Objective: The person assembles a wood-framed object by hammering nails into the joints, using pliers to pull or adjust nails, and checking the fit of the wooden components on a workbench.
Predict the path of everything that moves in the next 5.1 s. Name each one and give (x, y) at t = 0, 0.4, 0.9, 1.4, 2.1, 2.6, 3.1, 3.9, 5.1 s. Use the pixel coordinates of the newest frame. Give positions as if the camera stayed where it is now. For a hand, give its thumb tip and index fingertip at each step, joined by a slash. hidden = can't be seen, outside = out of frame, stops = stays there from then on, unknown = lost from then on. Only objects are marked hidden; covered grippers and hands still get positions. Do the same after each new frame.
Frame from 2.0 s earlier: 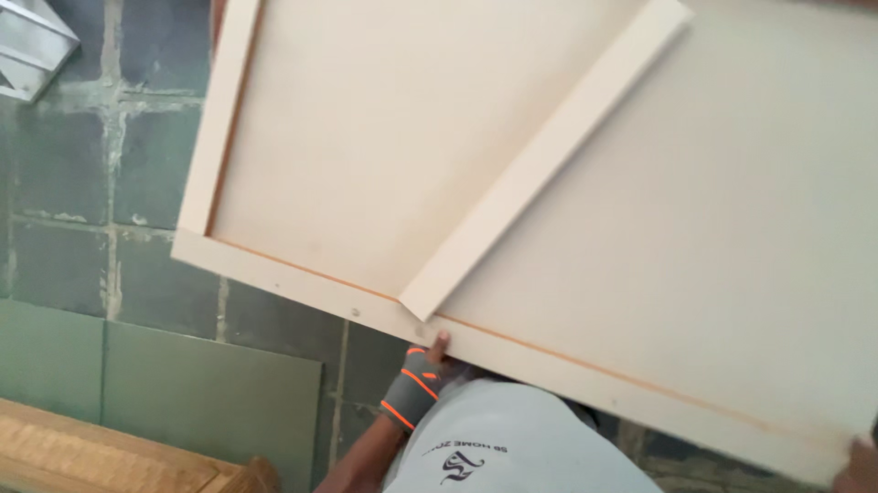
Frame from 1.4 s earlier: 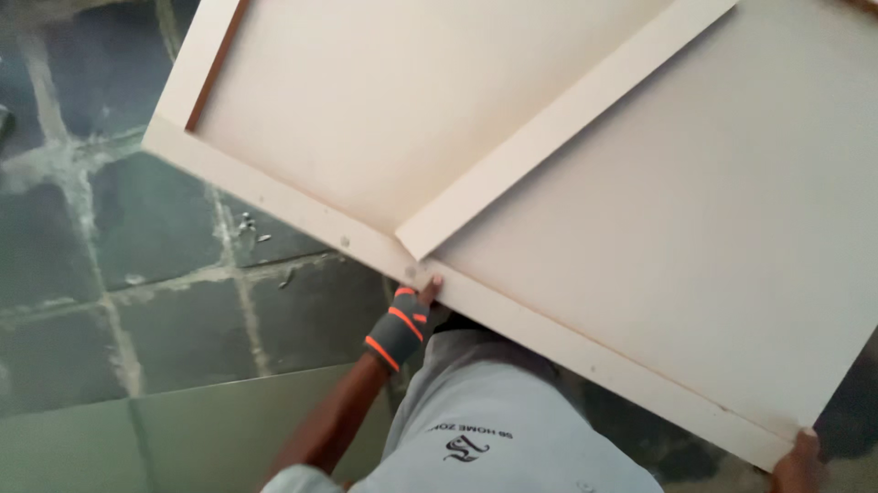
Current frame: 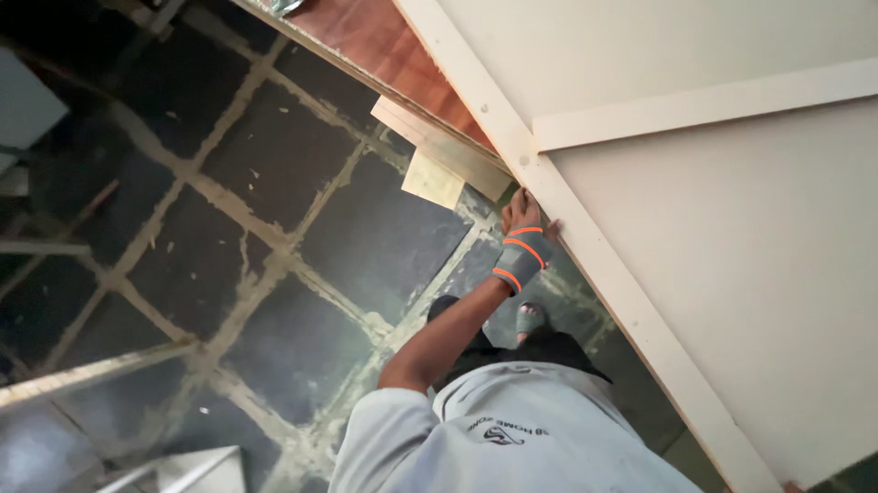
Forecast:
large white framed panel: (700, 164) (723, 169) (702, 177) (690, 254) (734, 199) (781, 232) (798, 219) (668, 187) (668, 187)
white wooden strip: (713, 104) (729, 119) (736, 66) (762, 67) (808, 70) outside outside (766, 157) (570, 197)
left hand: (560, 224)/(529, 189) (573, 193)/(561, 151) (546, 142)/(536, 101) (460, 286)/(444, 236) (409, 256)/(426, 258) (427, 184)/(440, 211) (548, 212)/(566, 161) (559, 207)/(574, 154) (571, 216)/(564, 211)
right hand: (774, 439)/(747, 440) (694, 441)/(669, 436) (579, 369)/(555, 351) (532, 337)/(531, 333) (754, 445)/(771, 467) (779, 441)/(788, 464) (718, 282)/(783, 288) (677, 293)/(722, 300) (653, 301)/(682, 272)

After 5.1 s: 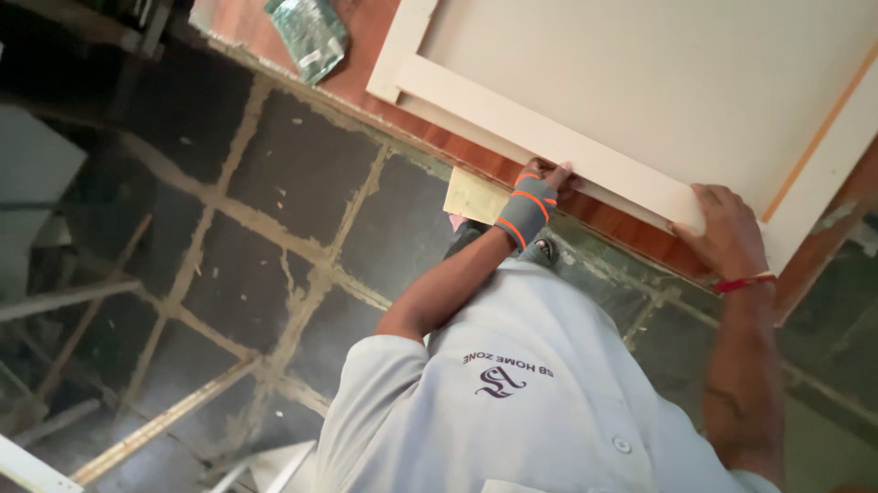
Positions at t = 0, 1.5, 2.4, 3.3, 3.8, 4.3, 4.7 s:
white wooden strip: (556, 144) (586, 172) (551, 172) (624, 196) (635, 180) (572, 214) (572, 214)
left hand: (566, 165)/(560, 164) (486, 148)/(506, 118) (432, 122)/(426, 114) (449, 141)/(441, 111) (516, 147)/(534, 128) outside outside
right hand: (676, 224)/(697, 184) (675, 242)/(703, 201) (697, 247)/(723, 209) (699, 267)/(733, 226) (708, 256)/(736, 220) (645, 217)/(686, 191) (552, 169)/(565, 151)

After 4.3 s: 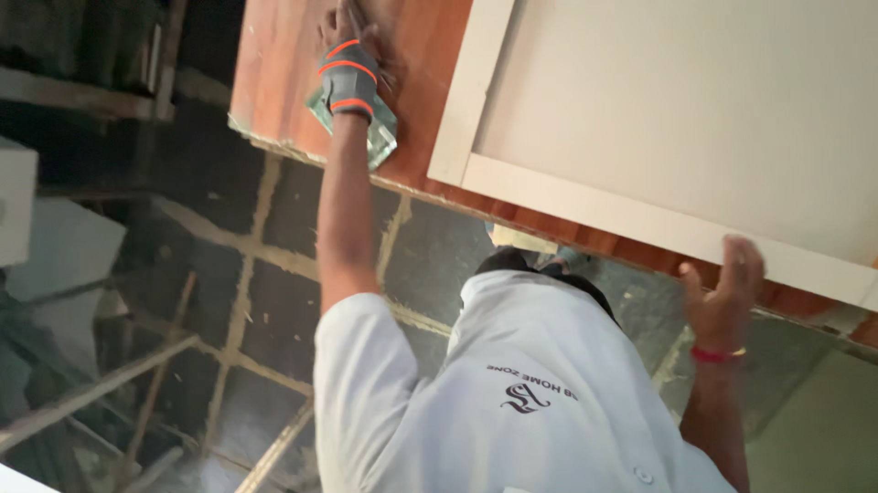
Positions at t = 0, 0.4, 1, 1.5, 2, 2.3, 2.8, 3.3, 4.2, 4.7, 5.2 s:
wooden-handled hammer: (354, 16) outside (269, 257) (298, 252) (395, 195) (603, 245) (656, 411) (637, 411) (637, 399) (676, 372) (699, 379)
small bunch of nails: (388, 78) (388, 78) (388, 78) (387, 71) (638, 175) (655, 194) (700, 241) stops
left hand: (370, 26)/(343, 6) outside/(337, 24) (309, 284)/(309, 268) (329, 282)/(331, 267) (408, 254)/(412, 230) (560, 317)/(551, 301) (650, 149)/(649, 140) (653, 107)/(658, 101) (708, 310)/(716, 313) (701, 305)/(735, 293) (700, 298)/(745, 279)
right hand: (687, 263)/(731, 239) (593, 235)/(605, 216) (376, 85)/(386, 73) (385, 88)/(390, 89) (635, 171)/(638, 177) (639, 294)/(631, 276) (635, 409)/(637, 403) (621, 408)/(619, 408) (593, 411)/(596, 403) (629, 398)/(661, 398) (640, 402)/(692, 410)

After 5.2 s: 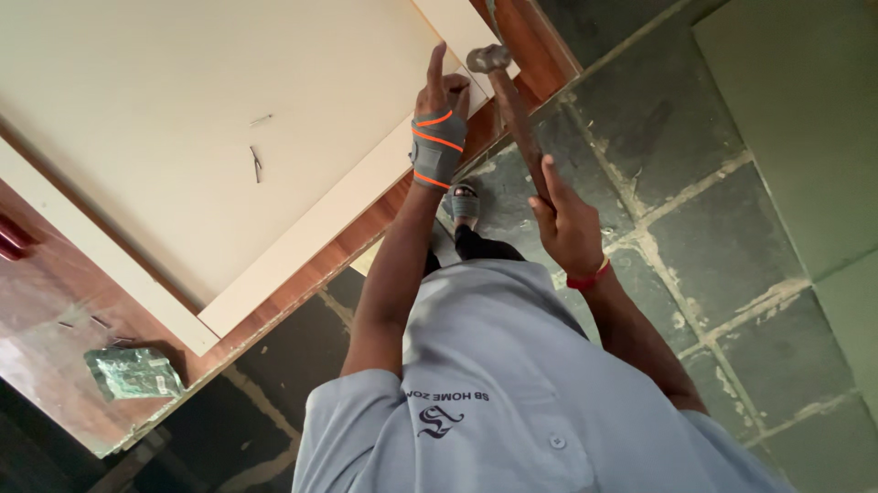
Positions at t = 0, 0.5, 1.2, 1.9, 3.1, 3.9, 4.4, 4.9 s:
wooden-handled hammer: (521, 134) (558, 142) (549, 117) (589, 184) (610, 142) (592, 139) (588, 139) (618, 124)
steel nail: (464, 85) (466, 76) (463, 74) (496, 54) stops
left hand: (463, 86)/(439, 44) (463, 84)/(421, 37) (463, 86)/(427, 35) (470, 119)/(466, 82) (481, 176)/(475, 148) unknown
right hand: (530, 200)/(546, 157) (546, 195)/(575, 157) (549, 184)/(571, 139) (585, 235)/(606, 203) (635, 190)/(644, 151) (619, 176)/(615, 140) (617, 176)/(613, 141) (637, 175)/(658, 132)

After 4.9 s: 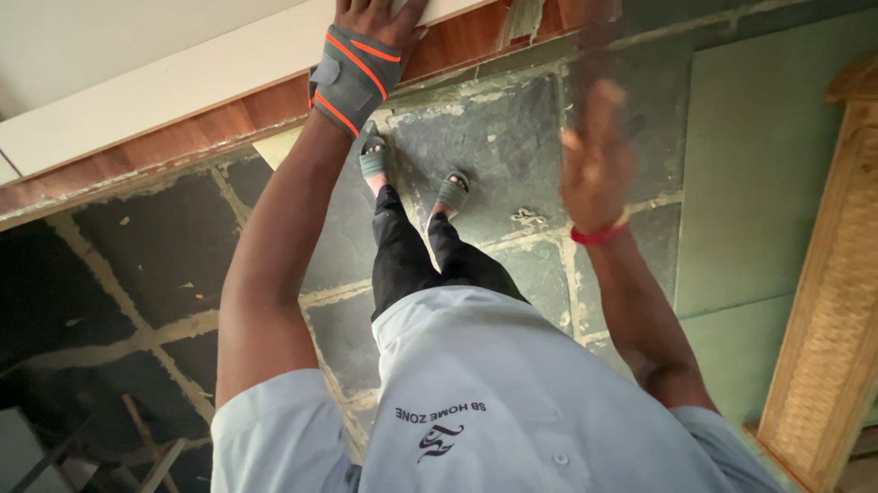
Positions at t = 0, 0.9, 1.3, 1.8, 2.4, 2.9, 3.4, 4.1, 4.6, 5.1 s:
wooden-handled hammer: (595, 62) (544, 47) (589, 58) (558, 61) (468, 226) (423, 171) (405, 91) (424, 112) (426, 156) (446, 167)
left hand: (417, 33)/outside (415, 33)/outside (414, 23)/outside (415, 16)/outside outside outside outside outside (308, 7)/outside (279, 34)/outside
right hand: (577, 135)/(626, 94) (547, 137)/(564, 98) (556, 143)/(612, 106) (519, 181)/(574, 147) (421, 270)/(457, 258) (384, 222)/(421, 203) (369, 169)/(411, 142) (366, 160)/(409, 151) (383, 213)/(424, 198) (416, 228)/(451, 206)

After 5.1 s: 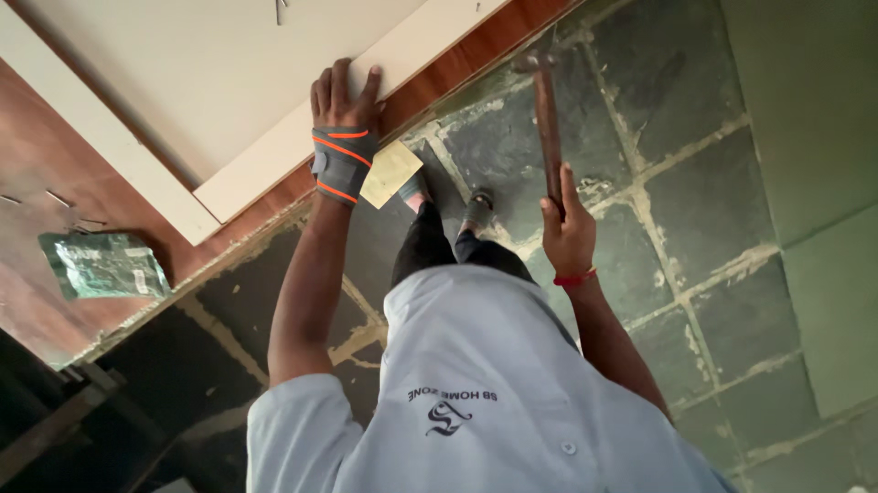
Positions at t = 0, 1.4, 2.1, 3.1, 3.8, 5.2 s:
wooden-handled hammer: (549, 134) (578, 76) (565, 84) (564, 160) (498, 183) (419, 82)
steel nail: hidden hidden hidden hidden outside (374, 14)
left hand: (381, 105)/(375, 70) (384, 122)/(380, 93) (385, 114)/(379, 84) outside outside (380, 20)/outside
right hand: (546, 198)/(568, 164) (592, 139)/(617, 112) (564, 143)/(581, 105) (546, 219)/(573, 187) (483, 230)/(506, 206) (435, 161)/(448, 117)

